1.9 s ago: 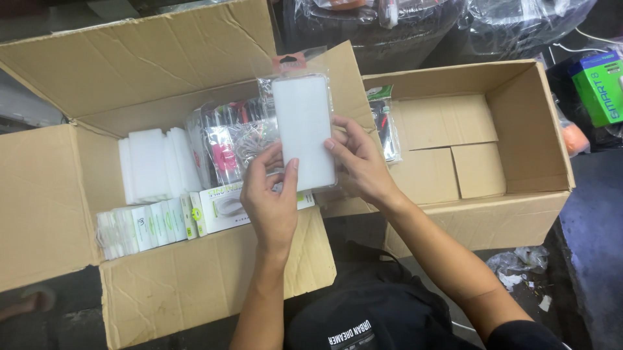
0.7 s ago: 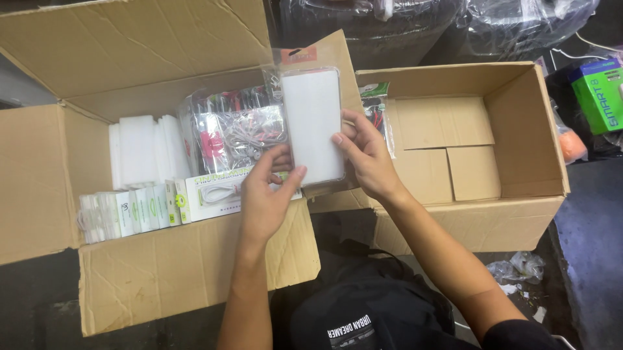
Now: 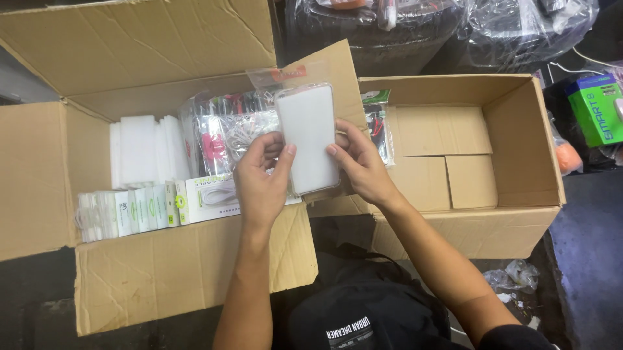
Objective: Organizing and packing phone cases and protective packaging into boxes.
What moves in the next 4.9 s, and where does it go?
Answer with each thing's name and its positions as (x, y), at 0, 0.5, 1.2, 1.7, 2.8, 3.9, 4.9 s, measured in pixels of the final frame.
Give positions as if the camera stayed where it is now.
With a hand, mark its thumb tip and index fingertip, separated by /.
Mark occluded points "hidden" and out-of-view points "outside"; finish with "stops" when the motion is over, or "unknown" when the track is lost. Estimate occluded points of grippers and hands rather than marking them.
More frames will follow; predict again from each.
clear phone case with white foam insert: (308, 139) (300, 152) (298, 141) (257, 158) stops
clear printed plastic bag with orange hang tab: (303, 129) (294, 144) (308, 126) (349, 101) (361, 88) (336, 144) (357, 137)
left hand: (291, 148)/(284, 138) (268, 136)/(266, 124) (295, 135)/(278, 119) (250, 144)/(228, 121) (317, 158)/(317, 144) (292, 153)/(297, 150) (311, 166)/(295, 156)
right hand: (330, 149)/(325, 123) (325, 160)/(317, 135) (331, 143)/(327, 127) (367, 117)/(368, 115) (369, 114)/(365, 113) (321, 193)/(298, 125) (327, 170)/(322, 106)

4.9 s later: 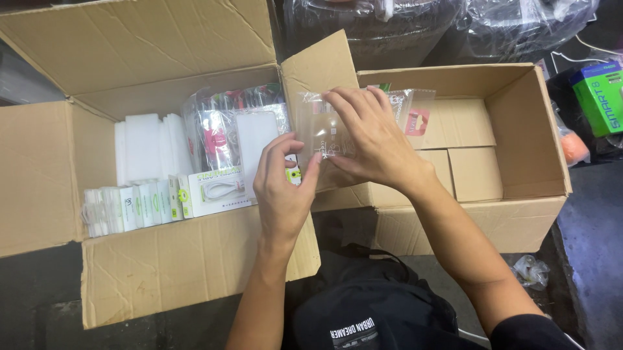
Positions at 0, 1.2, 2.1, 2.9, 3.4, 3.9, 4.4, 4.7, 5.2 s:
left hand: (316, 155)/(300, 144) (281, 143)/(283, 141) (298, 146)/(291, 137) (297, 144)/(288, 132) (308, 155)/(304, 150) (304, 155)/(302, 147) (316, 172)/(309, 153) (309, 159)/(307, 151) (300, 158)/(302, 151)
right hand: (332, 159)/(326, 93) (339, 160)/(329, 89) (345, 151)/(337, 96) (343, 154)/(338, 97) (349, 152)/(338, 97) (342, 160)/(327, 98) (343, 164)/(328, 105) (346, 157)/(330, 108) (346, 156)/(326, 114)

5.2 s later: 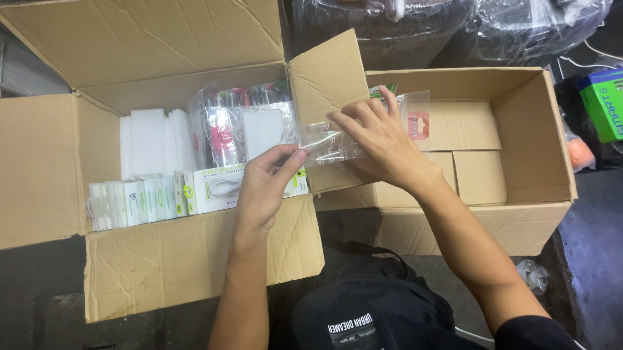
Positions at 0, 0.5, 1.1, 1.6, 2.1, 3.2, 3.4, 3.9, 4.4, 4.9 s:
clear phone case with white foam insert: (267, 149) (267, 149) (267, 149) (267, 149) (267, 149) (259, 167) (257, 171) (258, 160) (253, 156) (252, 146)
clear printed plastic bag with orange hang tab: (360, 130) (354, 135) (350, 135) (360, 125) (362, 126) (370, 125) (371, 125) (352, 127) (335, 121) (331, 101)
left hand: (304, 159)/(307, 151) (291, 149)/(289, 138) (281, 139)/(278, 126) (299, 161)/(295, 146) (271, 142)/(261, 130) (239, 178)/(230, 160) (237, 178)/(233, 157) (241, 151)/(243, 134) (234, 141)/(237, 130) (231, 132)/(229, 121)
right hand: (350, 157)/(331, 115) (355, 156)/(327, 120) (352, 153)/(325, 118) (357, 151)/(342, 100) (341, 156)/(335, 104) (350, 157)/(350, 105) (349, 158)/(345, 103) (338, 158)/(318, 108) (323, 166)/(299, 106) (300, 155)/(291, 88)

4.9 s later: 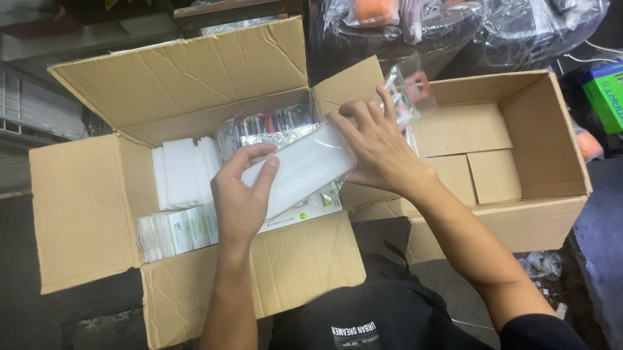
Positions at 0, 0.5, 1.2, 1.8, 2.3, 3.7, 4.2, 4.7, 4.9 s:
clear phone case with white foam insert: (297, 172) (304, 157) (303, 157) (324, 164) (327, 141) (310, 134) (307, 128) (313, 124) (324, 130)
clear printed plastic bag with orange hang tab: (366, 123) (355, 69) (338, 72) (380, 80) (352, 69) (324, 63) (322, 76) (331, 69) (348, 81)
left hand: (276, 161)/(272, 150) (278, 168)/(270, 155) (277, 176)/(271, 160) (299, 180)/(293, 163) (306, 191)/(269, 143) (295, 189)/(276, 152) (288, 183)/(267, 160) (287, 179)/(270, 155) (291, 181)/(276, 155)
right hand: (336, 175)/(330, 115) (349, 145)/(366, 107) (344, 149)/(341, 149) (373, 100)/(353, 81) (348, 117)/(323, 79) (355, 111)/(334, 101) (342, 129)/(340, 145) (342, 137)/(342, 154) (384, 101)/(363, 82)

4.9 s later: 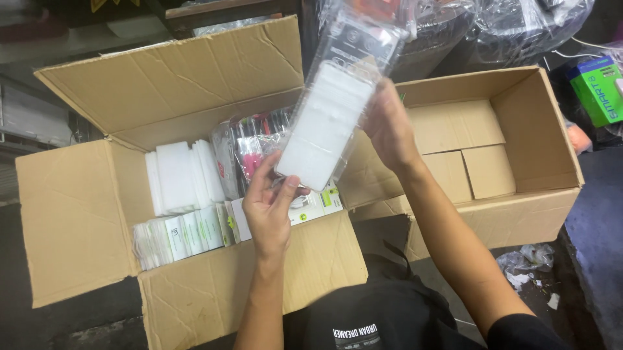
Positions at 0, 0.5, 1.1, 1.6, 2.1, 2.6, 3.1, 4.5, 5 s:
clear phone case with white foam insert: (326, 125) (345, 133) (340, 130) (337, 126) (344, 114) (353, 120) (354, 116) (330, 123) (327, 118)
clear printed plastic bag with orange hang tab: (349, 76) (364, 97) (343, 124) (341, 114) (349, 107) (363, 114) (362, 111) (335, 113) (333, 107)
left hand: (293, 178)/(277, 152) (308, 186)/(296, 156) (317, 187)/(287, 158) (306, 181)/(296, 164) (298, 179)/(273, 154) (300, 174)/(298, 172) (289, 169)/(299, 161) (291, 173)/(284, 159) (282, 155)/(277, 154)
right hand: (386, 95)/(363, 77) (423, 48)/(391, 31) (383, 76)/(352, 68) (343, 112)/(323, 76) (328, 149)/(326, 120) (326, 148)/(332, 128) (332, 139)/(336, 119) (328, 151)/(317, 122) (318, 149)/(313, 128)

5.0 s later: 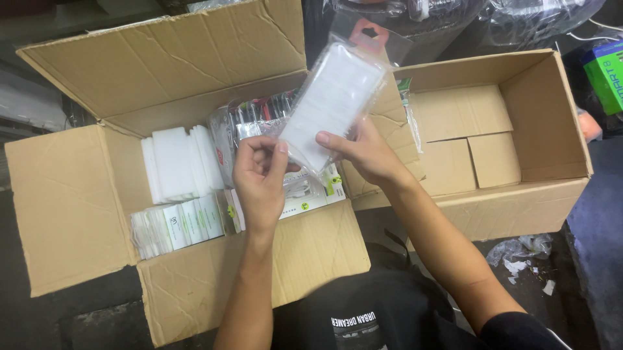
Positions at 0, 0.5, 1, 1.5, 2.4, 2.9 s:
clear phone case with white foam insert: (332, 107) (310, 90) (292, 104) (299, 116) (419, 90) (457, 94)
clear printed plastic bag with orange hang tab: (339, 96) (312, 80) (290, 90) (297, 102) (418, 78) (453, 86)
left hand: (284, 146)/(279, 144) (286, 149)/(276, 149) (298, 158)/(271, 126) (299, 168)/(292, 138) (406, 138)/(393, 111) (388, 138)/(383, 122)
right hand: (322, 140)/(317, 118) (322, 158)/(323, 120) (320, 158)/(320, 143) (330, 160)/(324, 150) (439, 129)/(436, 114) (464, 117)/(472, 103)

